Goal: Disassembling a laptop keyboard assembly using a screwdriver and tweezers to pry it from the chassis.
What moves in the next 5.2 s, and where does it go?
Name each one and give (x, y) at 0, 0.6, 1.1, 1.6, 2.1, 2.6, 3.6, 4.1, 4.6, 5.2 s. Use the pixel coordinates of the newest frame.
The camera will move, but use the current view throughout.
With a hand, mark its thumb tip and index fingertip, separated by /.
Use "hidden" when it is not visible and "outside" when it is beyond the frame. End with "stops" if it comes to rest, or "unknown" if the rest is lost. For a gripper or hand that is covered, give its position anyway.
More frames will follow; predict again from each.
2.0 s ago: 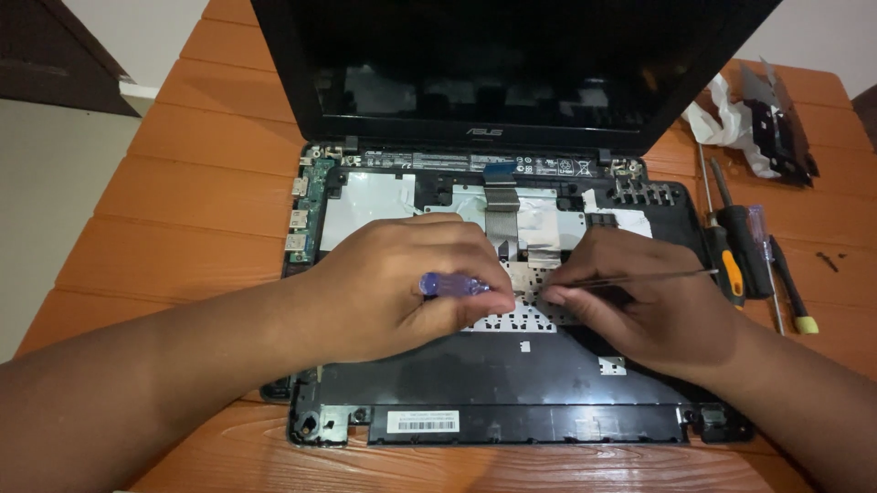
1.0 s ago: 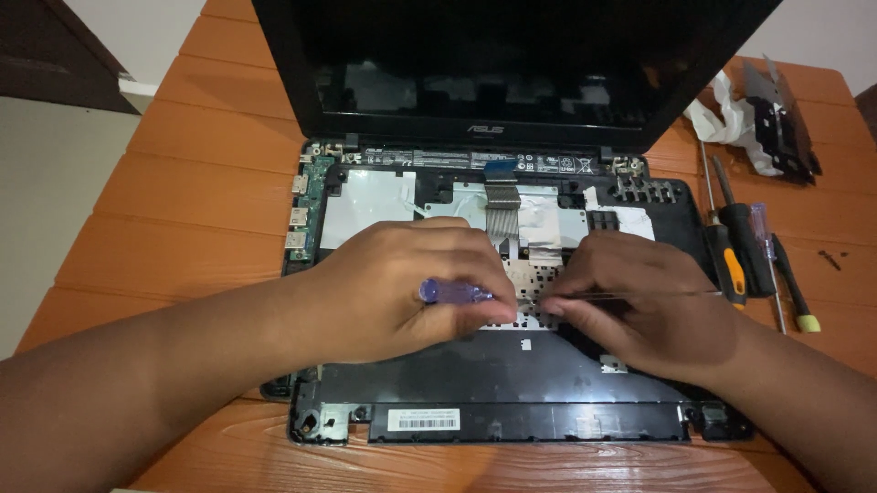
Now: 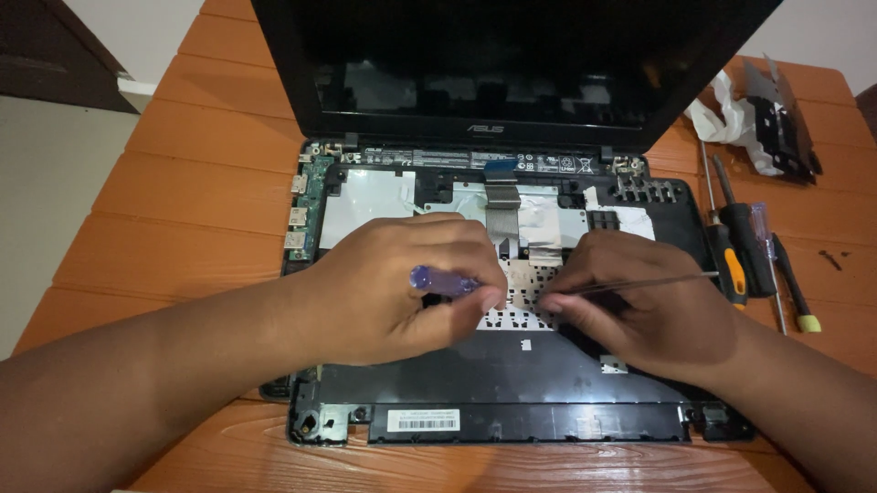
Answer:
small purple-handled screwdriver: (448, 283) (448, 296) (450, 298) (447, 289) (454, 294) (430, 230) (433, 203) (434, 194) (417, 182) (410, 185)
metal tweezers: (628, 283) (633, 291) (632, 308) (625, 315) (624, 313) (639, 268) (613, 265) (707, 181) (565, 234) (556, 275)
left hand: (497, 299)/(500, 298) (500, 311)/(495, 316) (503, 315)/(494, 314) (498, 311)/(496, 311) (502, 317)/(497, 317) (484, 255)/(477, 279) (468, 226)/(468, 250) (463, 223)/(456, 244) (457, 206)/(457, 226) (444, 206)/(453, 225)
right hand: (541, 312)/(544, 303) (545, 326)/(542, 309) (541, 334)/(541, 317) (538, 334)/(534, 311) (533, 334)/(533, 317) (553, 299)/(538, 283) (569, 273)/(549, 243) (615, 204)/(622, 177) (522, 251)/(511, 260) (508, 291)/(503, 283)

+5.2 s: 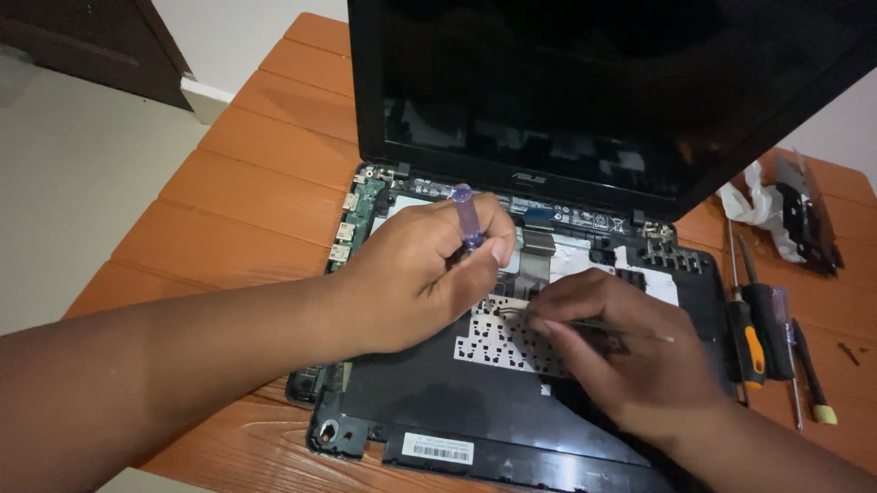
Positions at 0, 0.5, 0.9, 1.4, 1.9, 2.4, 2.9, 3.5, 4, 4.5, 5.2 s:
small purple-handled screwdriver: (469, 219) (477, 232) (475, 237) (483, 256) (483, 252) (478, 241) (477, 244) (483, 255) (480, 267) (478, 266) (475, 280)
metal tweezers: (589, 323) (579, 339) (597, 325) (594, 330) (592, 318) (589, 320) (584, 330) (593, 332) (596, 336) (592, 339) (587, 355)
left hand: (500, 243)/(501, 261) (502, 256)/(502, 269) (503, 260)/(505, 276) (509, 280)/(516, 291) (508, 279)/(512, 291) (502, 263)/(507, 282) (501, 264)/(505, 282) (504, 282)/(509, 297) (506, 293)/(510, 311) (502, 289)/(506, 309) (504, 301)/(503, 321)
right hand: (540, 332)/(537, 323) (533, 336)/(530, 330) (544, 331)/(546, 313) (542, 336)/(543, 315) (540, 328)/(536, 310) (535, 324)/(530, 321) (531, 334)/(525, 322) (531, 337)/(523, 326) (529, 341)/(521, 335) (526, 345)/(520, 341) (524, 364)/(510, 349)

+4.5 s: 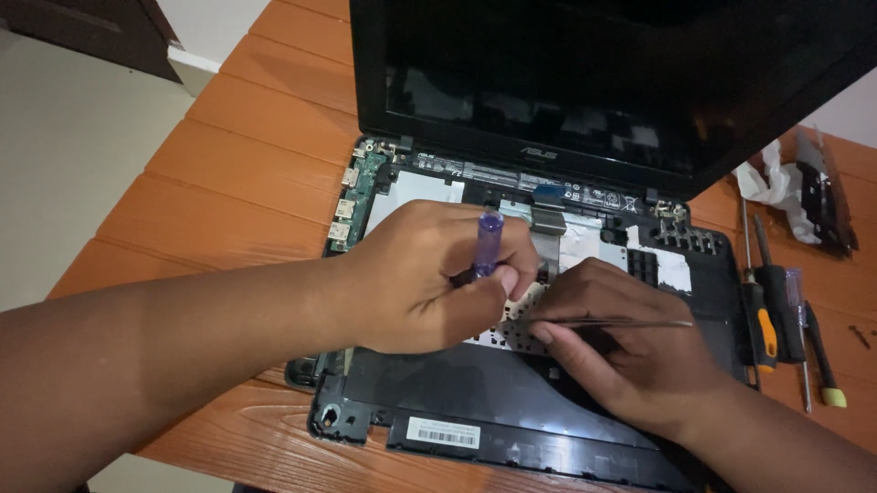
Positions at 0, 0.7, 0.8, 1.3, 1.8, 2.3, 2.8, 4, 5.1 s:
small purple-handled screwdriver: (488, 246) (485, 261) (491, 250) (493, 267) (496, 259) (494, 285) (499, 290) (504, 311) (505, 279)
metal tweezers: (606, 323) (600, 340) (613, 331) (619, 325) (624, 320) (627, 322) (630, 304) (634, 295) (622, 292)
left hand: (514, 271)/(517, 292) (518, 284)/(514, 305) (520, 282)/(516, 302) (522, 295)/(526, 309) (525, 285)/(525, 299) (534, 314)/(536, 328) (535, 319)/(546, 328) (543, 348)/(546, 339) (545, 311)/(546, 308)
right hand: (536, 329)/(528, 325) (534, 349)/(518, 333) (543, 337)/(529, 334) (551, 330)/(540, 341) (557, 325)/(545, 332) (561, 329)/(553, 347) (562, 313)/(553, 328) (587, 303)/(586, 328) (571, 298)/(565, 311)

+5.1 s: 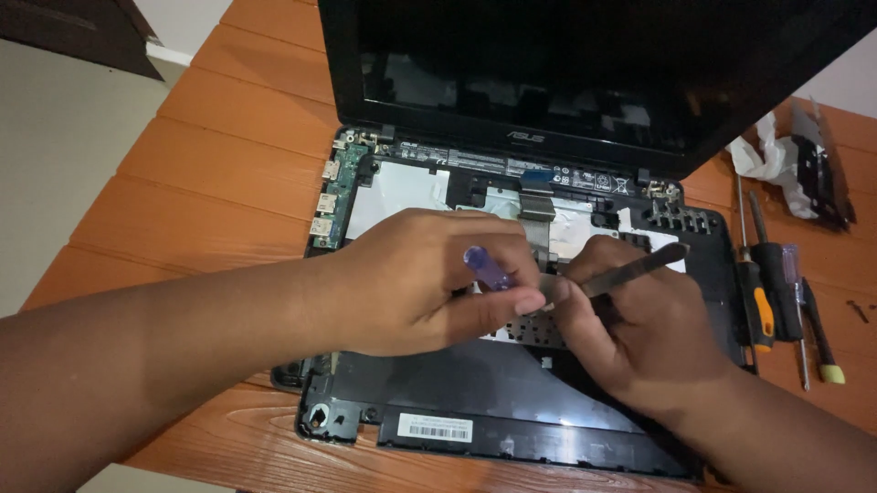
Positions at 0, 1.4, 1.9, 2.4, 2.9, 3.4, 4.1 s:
small purple-handled screwdriver: (489, 271) (489, 273) (485, 252) (488, 253) (489, 257) stops
metal tweezers: (612, 278) (597, 273) (611, 256) (601, 265) (624, 243) (607, 251) (607, 250)
left hand: (530, 302)/(534, 299) (531, 306)/(536, 297) (527, 280)/(528, 282) (529, 284)/(528, 286) stops
right hand: (561, 286)/(556, 300) (549, 292)/(556, 297) (560, 277)/(563, 294) (557, 279)/(557, 295) (579, 264)/(576, 282) (569, 271)/(569, 290) (564, 275)/(569, 293)

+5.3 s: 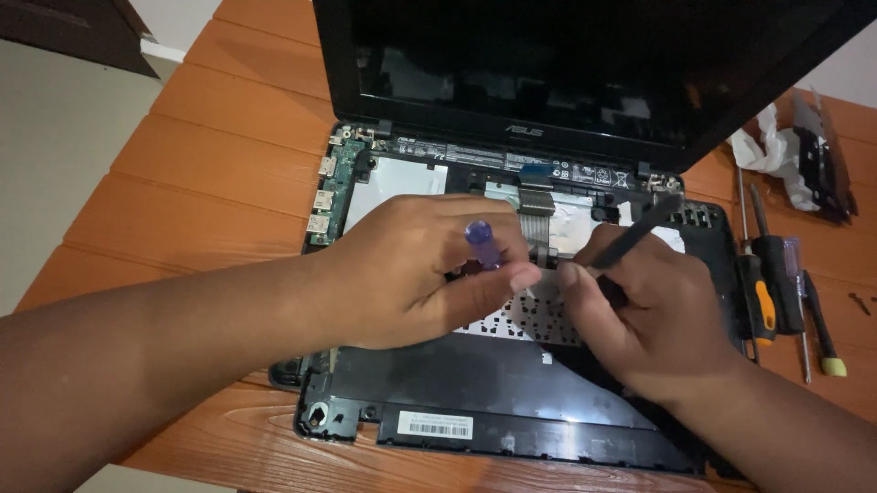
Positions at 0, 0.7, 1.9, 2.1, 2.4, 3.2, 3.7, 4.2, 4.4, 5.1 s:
small purple-handled screwdriver: (485, 246) (487, 247) (489, 278) (490, 269) (488, 277) (488, 289) (480, 290) (483, 292) (488, 278) (491, 282)
metal tweezers: (619, 246) (599, 284) (605, 288) (606, 284) (602, 285) (606, 289) (603, 297) (597, 296) (599, 303) (600, 304)
left hand: (527, 276)/(513, 284) (525, 282)/(532, 293) (533, 315)/(522, 311) (531, 308)/(527, 307) (533, 315)/(524, 311) (532, 331)/(527, 322) (528, 321)/(516, 328) (528, 325)/(517, 329) (533, 322)/(530, 317) (538, 330)/(526, 316)
right hand: (569, 269)/(571, 292) (539, 299)/(534, 299) (546, 305)/(549, 311) (548, 302)/(547, 301) (548, 307)/(548, 311) (545, 309)/(546, 317) (543, 311)/(548, 328) (542, 314)/(545, 325) (540, 313)/(548, 328) (539, 319)/(554, 333)

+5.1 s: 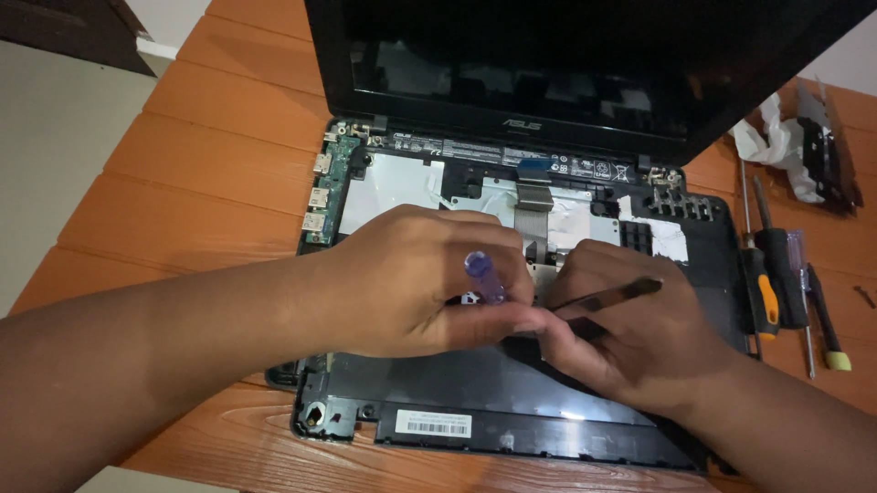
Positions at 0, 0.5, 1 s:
metal tweezers: (599, 300) (602, 299) (633, 247)
right hand: (537, 315)/(552, 330) (538, 313)/(551, 332) (567, 268)/(579, 318)

